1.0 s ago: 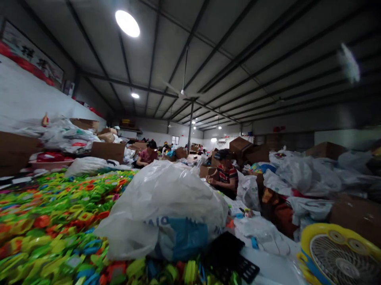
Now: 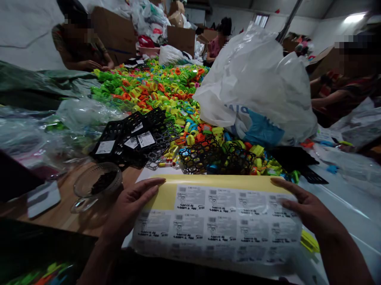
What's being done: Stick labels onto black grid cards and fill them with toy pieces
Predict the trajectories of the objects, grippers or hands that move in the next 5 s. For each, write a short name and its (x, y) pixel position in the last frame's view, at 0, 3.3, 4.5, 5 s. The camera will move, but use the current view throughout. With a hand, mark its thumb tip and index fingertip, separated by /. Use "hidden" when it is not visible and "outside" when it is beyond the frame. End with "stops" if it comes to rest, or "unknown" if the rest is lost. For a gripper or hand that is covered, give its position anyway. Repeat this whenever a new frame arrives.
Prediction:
yellow-backed label sheet: (217, 222) (233, 216) (223, 231) (203, 229)
white printed label: (190, 198) hidden (218, 180) (193, 162)
white printed label: (221, 201) hidden (217, 212) (215, 217)
right hand: (281, 200)/(273, 182) (190, 202)/(192, 198) (221, 176)/(221, 175) (190, 156)/(191, 153)

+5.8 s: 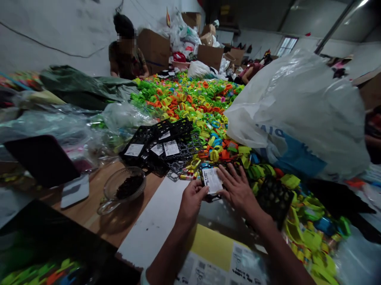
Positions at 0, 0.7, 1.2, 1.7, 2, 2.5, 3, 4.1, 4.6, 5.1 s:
yellow-backed label sheet: (229, 265) (229, 265) outside outside outside (240, 268) (240, 268) (240, 268) (236, 265) (252, 246)
black grid card: (220, 179) (174, 127) stops
black grid card: (274, 202) (274, 202) (274, 202) (274, 202) (274, 202) (274, 202) (276, 206) hidden (194, 126) (194, 126)
white printed label: (212, 180) (170, 131) stops
white printed label: (246, 261) (246, 261) (239, 259) (239, 262) (264, 262) (276, 195) (268, 186) hidden (183, 121) (183, 121)
white printed label: hidden hidden hidden hidden hidden (270, 263) (270, 263) (270, 263) (267, 271) (247, 237)
left hand: (212, 186)/(208, 185) (225, 227)/(224, 221) (223, 235)/(222, 242) (224, 235)/(220, 247) (220, 228)/(217, 239) (242, 217)/(245, 210) (277, 230)/(275, 199) unknown
right hand: (217, 191)/(217, 170) (242, 181)/(240, 167) (233, 250)/(231, 238) (238, 256)/(232, 246) (280, 253)/(278, 252) (280, 185)/(278, 187) (272, 185)/(272, 176) (276, 200)/(272, 184) (262, 256)/(264, 257) (329, 201)/(329, 192)

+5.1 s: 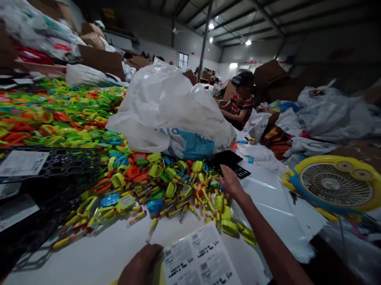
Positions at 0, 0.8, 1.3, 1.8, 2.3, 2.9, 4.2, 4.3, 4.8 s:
yellow-backed label sheet: (179, 265) outside outside outside outside outside outside stops
black grid card: (229, 165) (169, 204) (169, 204) (169, 204) (169, 204) (169, 204) (169, 204) (169, 204) (171, 198)
white printed label: (179, 255) (176, 267) (183, 274) (182, 283) (180, 280) (182, 284) (153, 217) (152, 216) (158, 211)
left hand: (155, 254)/(165, 253) (152, 263)/(157, 270) (163, 280)/(170, 266) (158, 276)/(164, 284) (160, 269)/(162, 279) (165, 269)/(166, 281) (148, 242)/(141, 225) (160, 240)/(155, 217) (169, 249)/(163, 223)
right hand: (220, 174)/(219, 167) (195, 197)/(197, 182) (176, 277)/(174, 264) (176, 271)/(181, 274) (174, 281)/(161, 276) outside (155, 203)/(156, 203) (156, 202)/(157, 203) (153, 197)/(156, 193)

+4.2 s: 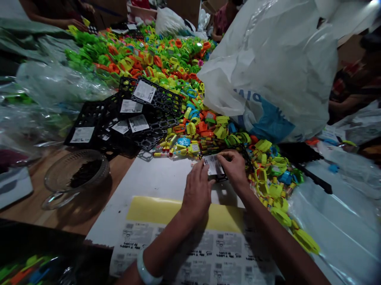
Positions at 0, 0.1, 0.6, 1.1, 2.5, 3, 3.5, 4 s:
black grid card: (225, 162) (225, 162) (229, 158) (214, 150) (171, 103) stops
white printed label: (213, 165) (212, 164) (214, 163) (200, 146) (169, 113) stops
left hand: (211, 180)/(208, 165) (219, 183)/(218, 166) (220, 193)/(220, 173) (197, 152)/(197, 157) (224, 197)/(224, 201) (224, 197)/(224, 207) (230, 201)/(228, 210) (225, 198)/(224, 206)
right hand: (220, 155)/(219, 156) (219, 155)/(218, 156) (216, 150)/(218, 148) (229, 144)/(231, 128) (262, 181)/(253, 169) (233, 208)/(225, 198) (236, 209)/(231, 201) (234, 209)/(231, 198)

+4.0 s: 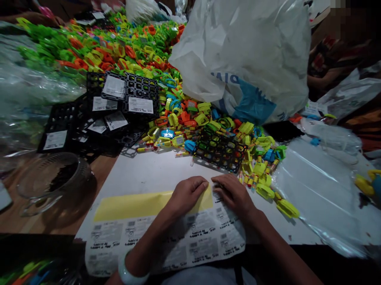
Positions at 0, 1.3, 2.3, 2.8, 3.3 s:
yellow-backed label sheet: (168, 230) (163, 220) (165, 229) (163, 226) (153, 231)
left hand: (206, 182)/(208, 190) (206, 189)/(205, 191) (208, 186)/(201, 196) (205, 185)/(199, 196) (217, 188)/(217, 194)
right hand: (217, 191)/(213, 181) (225, 185)/(229, 195) (214, 196)/(207, 189) (218, 195)/(214, 184) (224, 195)/(219, 187)

